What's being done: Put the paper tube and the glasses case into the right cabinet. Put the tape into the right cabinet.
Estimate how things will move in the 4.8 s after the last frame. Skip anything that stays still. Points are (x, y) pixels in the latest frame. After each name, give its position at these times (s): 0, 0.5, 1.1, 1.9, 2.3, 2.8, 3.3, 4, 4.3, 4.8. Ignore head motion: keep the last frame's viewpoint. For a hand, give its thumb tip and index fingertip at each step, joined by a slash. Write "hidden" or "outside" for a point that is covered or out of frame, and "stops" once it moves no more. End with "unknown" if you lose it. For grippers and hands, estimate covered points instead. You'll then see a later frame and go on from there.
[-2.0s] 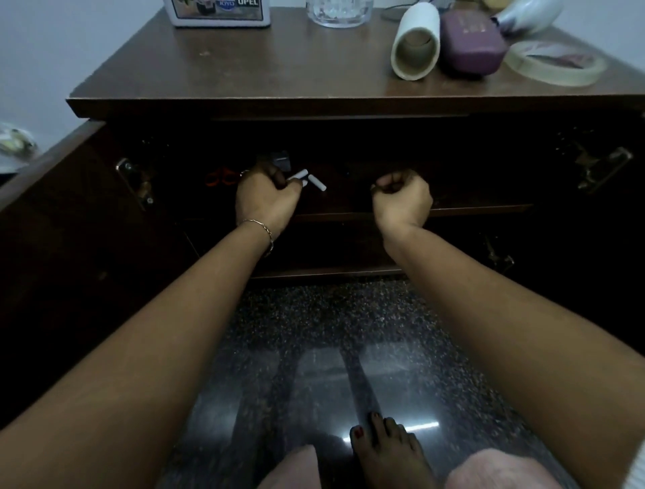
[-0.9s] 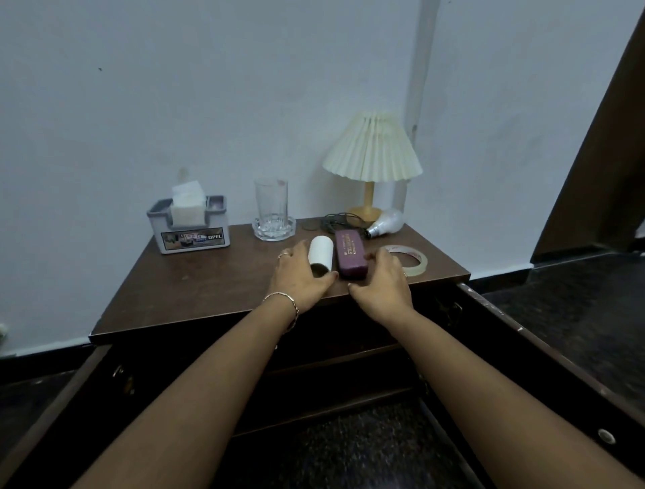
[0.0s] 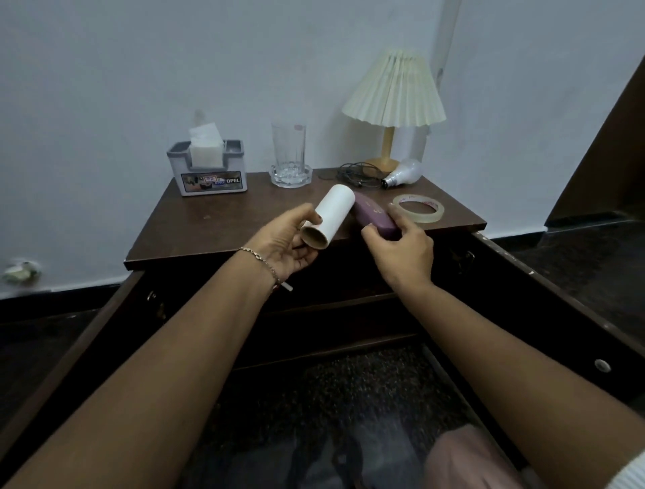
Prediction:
white paper tube: (329, 216) (324, 298) (335, 300) (328, 251) (331, 249) (337, 255) stops
purple glasses case: (374, 215) (387, 265) (376, 299) (364, 260) stops
roll of clear tape: (417, 208) (417, 208) (417, 208) (417, 208) (417, 208) (417, 208) (417, 208) (411, 206) (409, 211) (410, 285)
left hand: (322, 221)/(319, 225) (318, 307)/(319, 309) (340, 302)/(336, 304) (339, 252)/(325, 240) (343, 257)/(327, 235) (347, 258)/(338, 252) (393, 216)/(384, 222) (372, 212)/(376, 211) (380, 228)/(381, 218) (379, 277)/(384, 279)
right hand: (367, 222)/(390, 199) (398, 297)/(410, 260) (379, 321)/(394, 291) (360, 263)/(368, 246) (353, 265)/(375, 248) (380, 271)/(391, 249) (414, 221)/(434, 207) (397, 208)/(432, 198) (399, 212)/(413, 196) (402, 298)/(415, 263)

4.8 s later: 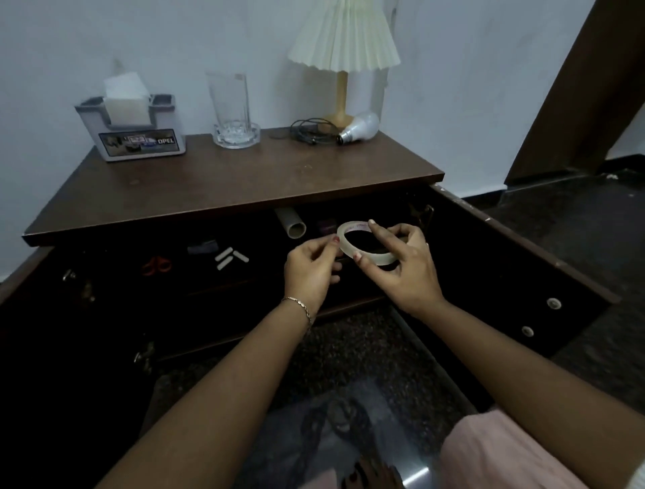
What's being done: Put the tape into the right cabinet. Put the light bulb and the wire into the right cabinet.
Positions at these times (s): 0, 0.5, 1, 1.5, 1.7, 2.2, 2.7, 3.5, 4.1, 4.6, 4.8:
roll of clear tape: (367, 243) (366, 239) (366, 241) (377, 249) (369, 234) (357, 218) stops
left hand: (333, 237)/(340, 239) (350, 250)/(350, 242) (349, 251)/(353, 248) (347, 257)/(350, 261) (343, 251)/(345, 247) (340, 247)/(343, 243) (339, 244)/(342, 239) (359, 184)/(359, 164) (320, 163)/(310, 153) (310, 154)/(306, 141) (302, 149)/(301, 132)
right hand: (358, 256)/(371, 220) (353, 252)/(381, 227) (357, 248)/(383, 232) (366, 259)/(390, 242) (361, 243)/(386, 222) (368, 229)/(372, 212) (378, 227)/(380, 209) (393, 182)/(388, 161) (362, 145)/(354, 122) (351, 134)/(345, 128) (353, 130)/(346, 131)

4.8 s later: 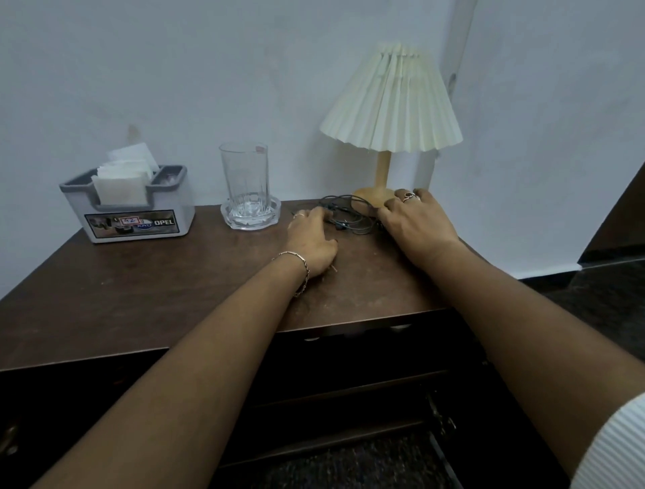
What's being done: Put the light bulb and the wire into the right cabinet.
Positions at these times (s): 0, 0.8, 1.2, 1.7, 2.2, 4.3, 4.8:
white light bulb: (396, 211) (394, 208) (390, 216) (344, 279) (277, 417) hidden hidden
coiled dark wire: (348, 214) (333, 229) (304, 221) (198, 290) (154, 456) hidden hidden
left hand: (327, 237)/(329, 214) (317, 228)/(313, 221) (293, 218)/(303, 234) (175, 264)/(192, 264) (123, 444)/(130, 460) unknown
right hand: (394, 217)/(386, 216) (403, 216)/(397, 200) (403, 192)/(415, 187) (358, 256)/(361, 262) (271, 416)/(284, 416) unknown

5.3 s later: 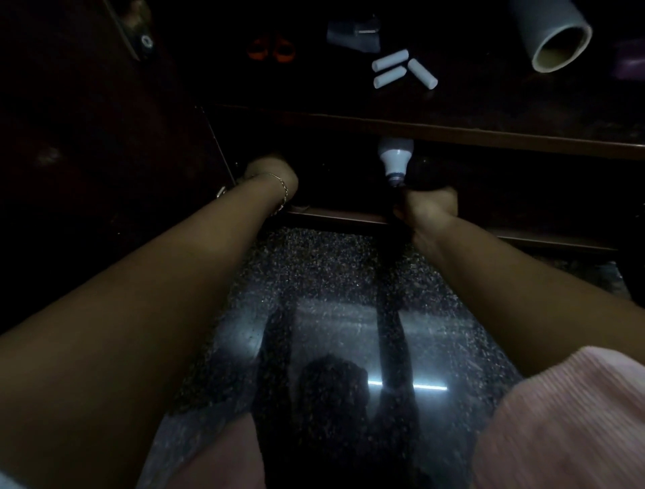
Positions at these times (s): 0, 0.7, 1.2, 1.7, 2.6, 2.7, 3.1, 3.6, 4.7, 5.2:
white light bulb: (395, 159) (433, 166) (422, 166) (404, 161) (385, 160) (386, 159) (392, 161) (432, 170) (457, 155) (457, 155)
left hand: (278, 182)/(274, 183) (294, 164)/(305, 154) (331, 176)/(321, 155) (387, 182)/(382, 158) (381, 190)/(385, 183) (387, 190)/(384, 185) (400, 197)/(386, 187) (391, 203)/(379, 191) (500, 114)/(486, 98) unknown
right hand: (386, 181)/(401, 188) (396, 197)/(400, 196) (437, 191)/(465, 193) (401, 190)/(408, 165) (400, 188)/(397, 179) (400, 190)/(399, 182) (404, 196)/(402, 190) (432, 210)/(422, 185) (623, 105)/(566, 99) unknown

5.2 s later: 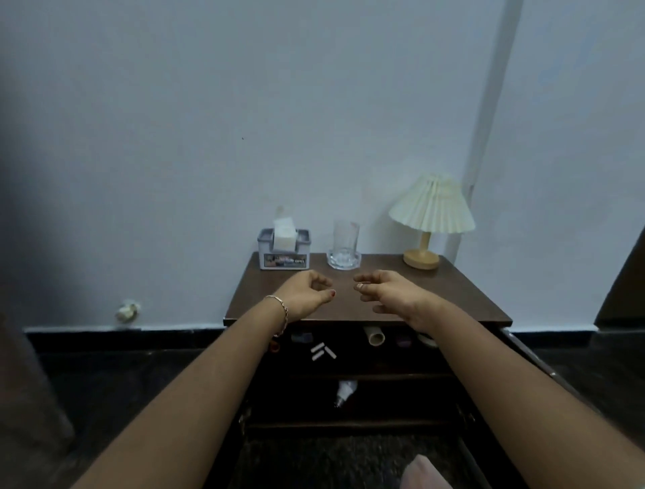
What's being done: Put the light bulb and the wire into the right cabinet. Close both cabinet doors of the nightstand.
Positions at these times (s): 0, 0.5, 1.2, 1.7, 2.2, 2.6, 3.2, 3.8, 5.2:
dark wooden cabinet door: (544, 398) (544, 398) (544, 398) (542, 448) (507, 429) (435, 389) (432, 375) stops
dark wooden cabinet door: (168, 416) (168, 416) (168, 416) (168, 416) (168, 416) (168, 416) (168, 416) (200, 414) (292, 383)
left hand: (335, 293)/(331, 286) (325, 299)/(318, 286) (365, 324)/(360, 307) (384, 351)/(389, 319) (366, 353)/(364, 311) (380, 330)/(366, 312) (371, 345)/(364, 315) (223, 344)/(214, 330) (328, 344)/(324, 348)
right hand: (356, 286)/(352, 280) (350, 293)/(349, 279) (400, 314)/(396, 307) (546, 379)/(556, 378) (513, 367)/(522, 371) (452, 343)/(461, 353) (411, 339)/(415, 347) (238, 348)/(254, 336) (353, 352)/(356, 312)

